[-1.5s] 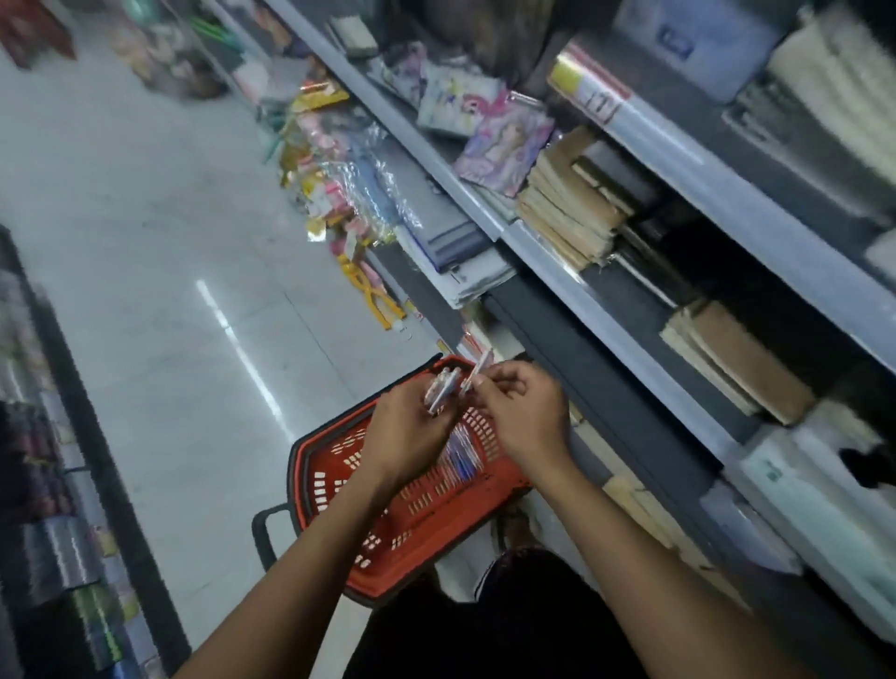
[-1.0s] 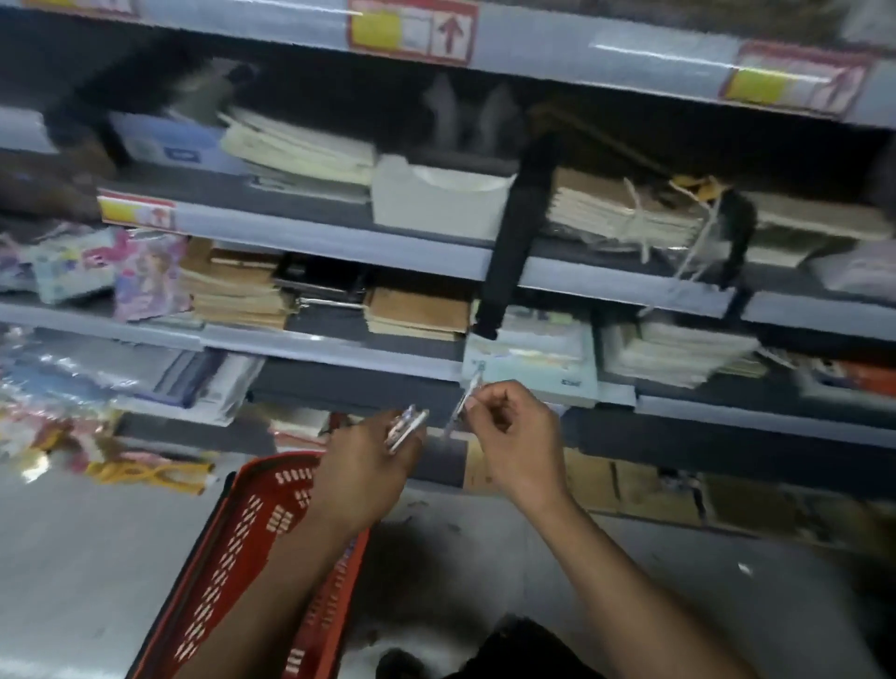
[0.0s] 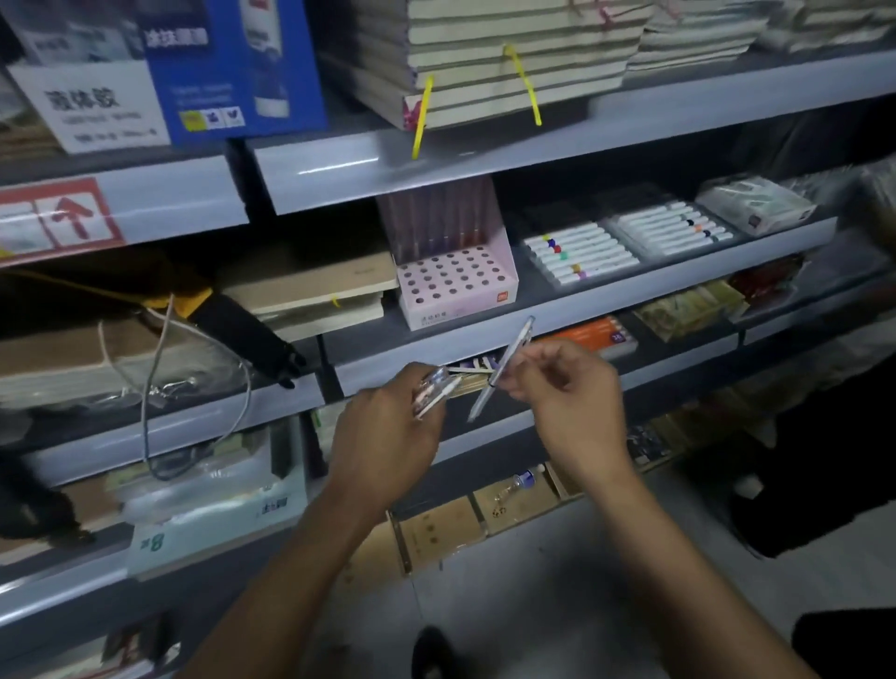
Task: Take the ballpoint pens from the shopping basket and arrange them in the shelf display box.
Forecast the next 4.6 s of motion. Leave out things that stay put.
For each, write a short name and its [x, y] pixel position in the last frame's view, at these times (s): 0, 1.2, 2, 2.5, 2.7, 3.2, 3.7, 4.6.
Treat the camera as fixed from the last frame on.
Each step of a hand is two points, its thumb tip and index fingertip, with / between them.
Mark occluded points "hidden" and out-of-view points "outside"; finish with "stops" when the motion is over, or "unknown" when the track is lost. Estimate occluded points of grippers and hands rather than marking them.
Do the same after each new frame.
white ballpoint pen: [501, 368] hidden [400, 235] stops
white ballpoint pen: hidden hidden hidden [427, 308] [433, 322] [443, 241] [424, 235] [426, 226]
blue ballpoint pen: hidden hidden [420, 330] hidden hidden hidden hidden [443, 335]
bunch of ballpoint pens: [435, 391] [432, 335] [416, 345] [422, 348] [419, 346] [414, 313] [417, 318] [432, 350]
left hand: [436, 392]/[441, 376] [425, 340]/[419, 292] [386, 291]/[431, 331] [417, 281]/[443, 315] [418, 280]/[444, 319] [430, 302]/[426, 319] [433, 304]/[424, 313] [410, 277]/[451, 316]
right hand: [515, 363]/[514, 359] [446, 236]/[452, 244] [441, 271]/[431, 272] [429, 293]/[422, 277] [433, 292]/[423, 278] [466, 221]/[467, 226] [456, 227]/[457, 233] [438, 297]/[430, 295]

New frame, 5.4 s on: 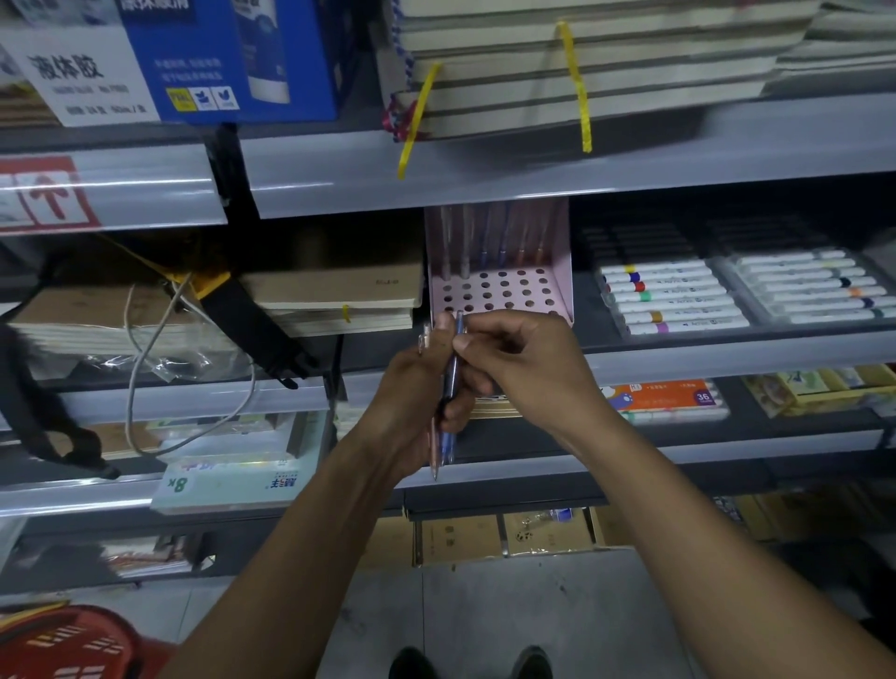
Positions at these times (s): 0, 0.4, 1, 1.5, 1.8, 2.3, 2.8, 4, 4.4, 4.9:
blue ballpoint pen: [454, 381] [460, 364] [507, 250] [485, 247] stops
blue ballpoint pen: hidden hidden hidden hidden [432, 366] [446, 374] [507, 289] [507, 241] stops
pink ballpoint pen: hidden hidden hidden hidden hidden hidden hidden [452, 343] [481, 329] [507, 294]
pink ballpoint pen: [431, 406] [423, 390] [429, 348] [415, 344] [419, 399] [426, 398] [435, 328] [434, 385] [446, 377] [464, 330]
bunch of ballpoint pens: [440, 399] [426, 383] [432, 345] [416, 341] [424, 381] [432, 388] [437, 325] [440, 374] hidden hidden
left hand: [445, 315]/[487, 360] [434, 318]/[475, 357] [447, 325]/[448, 346] [432, 317]/[442, 345] [422, 329]/[438, 344] [438, 323]/[459, 329] [439, 316]/[451, 334] [453, 340]/[455, 332] [471, 317]/[492, 341] [478, 315]/[494, 339]
right hand: [458, 341]/[453, 332] [471, 318]/[480, 309] [559, 246]/[565, 251] [515, 240]/[519, 250] [521, 252]/[521, 272] [444, 328]/[452, 323] [533, 255]/[532, 253] [520, 269]/[508, 274] [488, 320]/[484, 311] [521, 295]/[509, 289]

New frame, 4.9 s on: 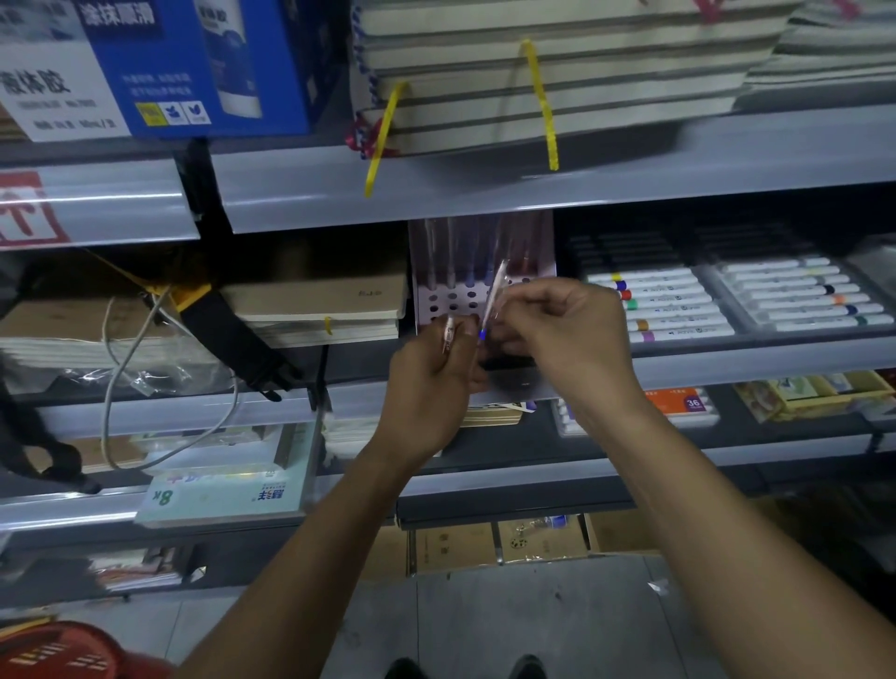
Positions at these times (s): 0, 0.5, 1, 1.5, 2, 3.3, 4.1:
pink ballpoint pen: [490, 305] [526, 254] [512, 258] [512, 249] [512, 249] [512, 249] hidden
pink ballpoint pen: [448, 340] [448, 352] [446, 354] [450, 379] [482, 360] [532, 249] hidden
left hand: [462, 326]/[479, 350] [452, 338]/[473, 328] [450, 339]/[472, 328] [459, 354]/[436, 346] [476, 345]/[483, 337] [464, 369]/[476, 336] [247, 571]/[249, 546]
right hand: [504, 306]/[491, 299] [575, 255]/[585, 263] [542, 244]/[540, 258] [521, 287]/[506, 287] [498, 336]/[493, 333] [557, 248]/[561, 273] [328, 535]/[330, 514]

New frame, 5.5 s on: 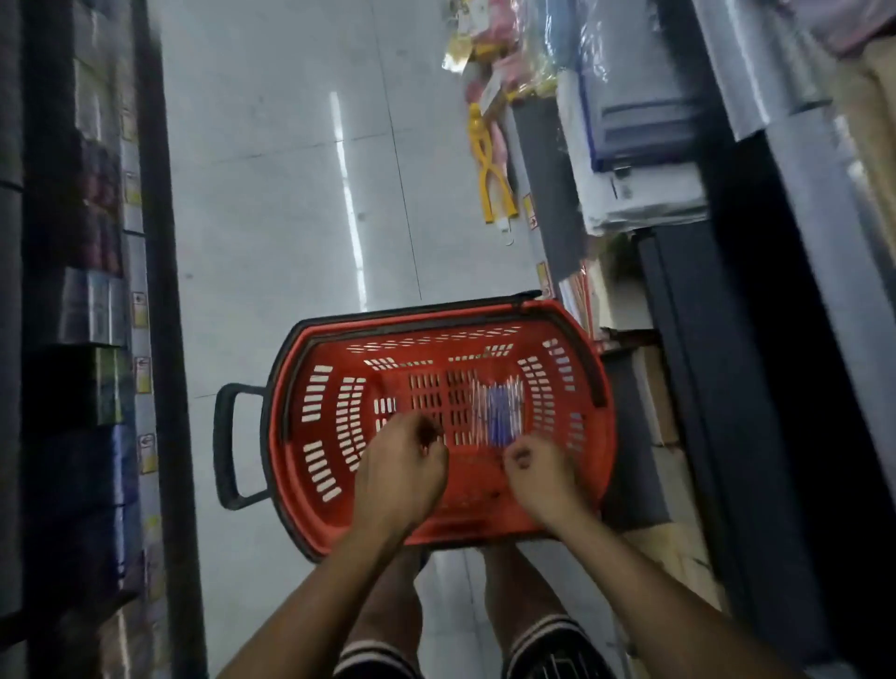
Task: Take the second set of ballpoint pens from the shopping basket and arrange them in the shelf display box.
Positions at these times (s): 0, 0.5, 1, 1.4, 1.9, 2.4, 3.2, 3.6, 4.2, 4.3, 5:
second bunch of ballpoint pens: hidden hidden hidden [427, 388] [433, 398] [445, 399] [450, 397] [454, 395] [450, 397] [451, 395] [448, 388]
left hand: [437, 434]/[442, 429] [445, 412]/[451, 413] [446, 411]/[451, 414] [430, 386]/[437, 388] [443, 394]/[445, 407] [449, 398]/[457, 412] [461, 393]/[468, 403] [467, 398]/[469, 412] [460, 399]/[469, 412] [463, 396]/[471, 410] [458, 389]/[461, 406]
right hand: [506, 455]/[501, 460] [479, 405]/[479, 412] [470, 409]/[474, 419] [479, 405]/[477, 415] [446, 409]/[442, 417] [501, 409]/[503, 423] [490, 411]/[494, 422] [462, 411]/[462, 421] [519, 411]/[522, 417] [520, 408]/[524, 415] [509, 398]/[504, 405]

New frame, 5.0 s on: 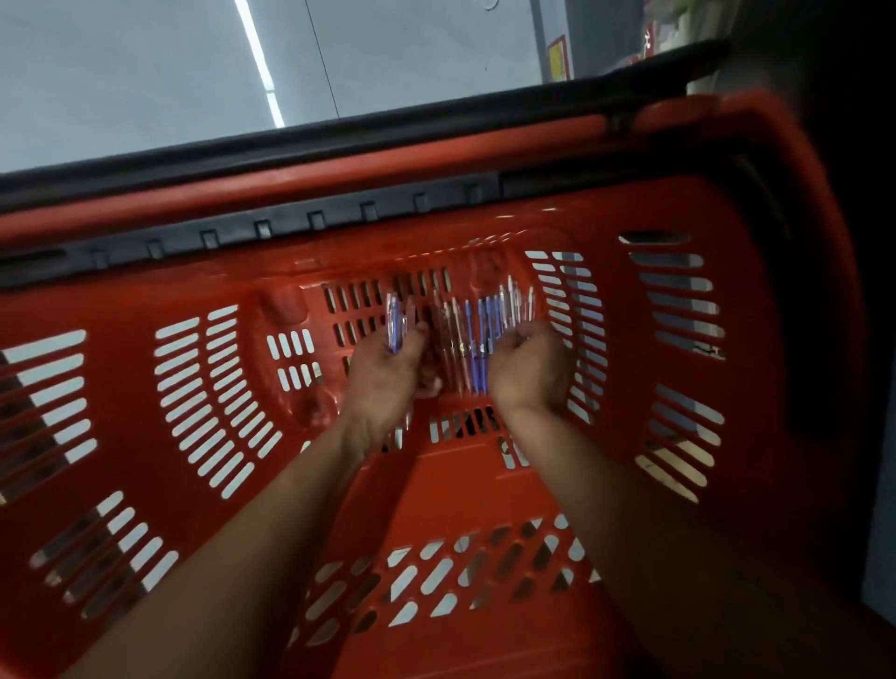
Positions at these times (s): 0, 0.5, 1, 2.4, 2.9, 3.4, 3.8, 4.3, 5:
second bunch of ballpoint pens: [399, 323] [405, 325] [407, 386] hidden hidden hidden hidden hidden hidden
white ballpoint pen: [529, 315] [522, 324] [553, 384] hidden hidden hidden hidden hidden hidden
left hand: [419, 324]/[428, 357] [440, 330]/[429, 355] [490, 398]/[468, 451] unknown
right hand: [513, 326]/[504, 337] [513, 334]/[512, 350] [525, 450]/[544, 468] unknown

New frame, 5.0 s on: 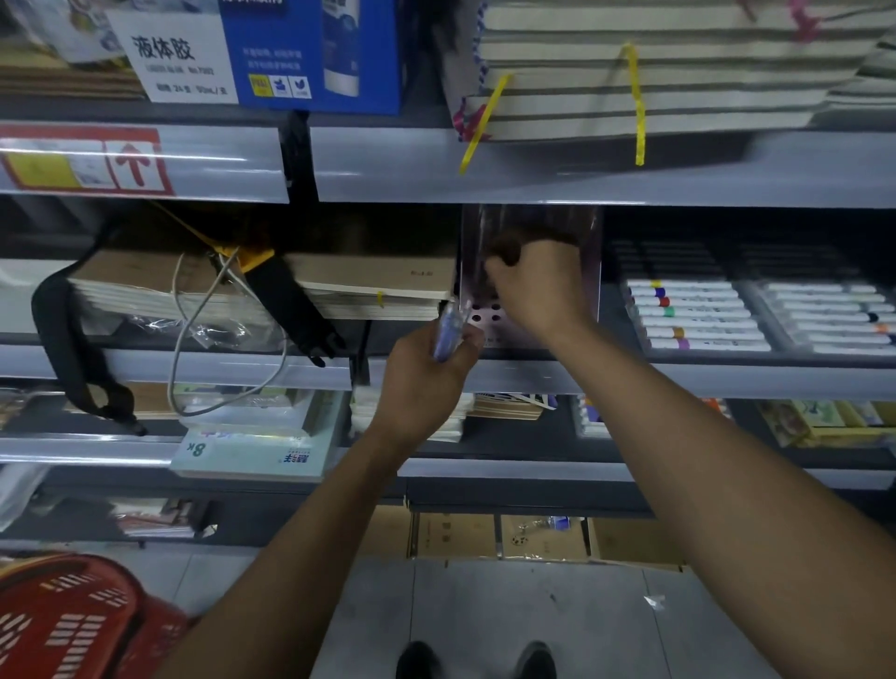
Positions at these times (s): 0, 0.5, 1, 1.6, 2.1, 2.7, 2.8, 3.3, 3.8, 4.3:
second bunch of ballpoint pens: [448, 332] [441, 362] [442, 363] [456, 325] [453, 329] [441, 333] [443, 330] [471, 333] stops
white ballpoint pen: hidden [463, 342] [475, 347] [525, 258] [503, 258] [505, 251] stops
blue ballpoint pen: hidden hidden hidden hidden hidden hidden hidden [494, 323] [545, 265] [525, 256]
left hand: [474, 334]/[453, 368] [457, 300]/[479, 350] [464, 308]/[499, 334] [470, 313]/[483, 321] [467, 315]/[474, 335] [462, 323]/[462, 343] [466, 320]/[474, 336] [506, 373]/[493, 332] [479, 366]/[484, 324] [472, 363]/[486, 324]
right hand: [491, 257]/[498, 287] [466, 300]/[460, 301] [477, 297]/[476, 297] [560, 242]/[563, 264] [530, 235]/[537, 257] [525, 272]/[517, 271] [520, 294]/[511, 291] [497, 319]/[497, 319] [578, 248]/[567, 256] [566, 235]/[570, 247]

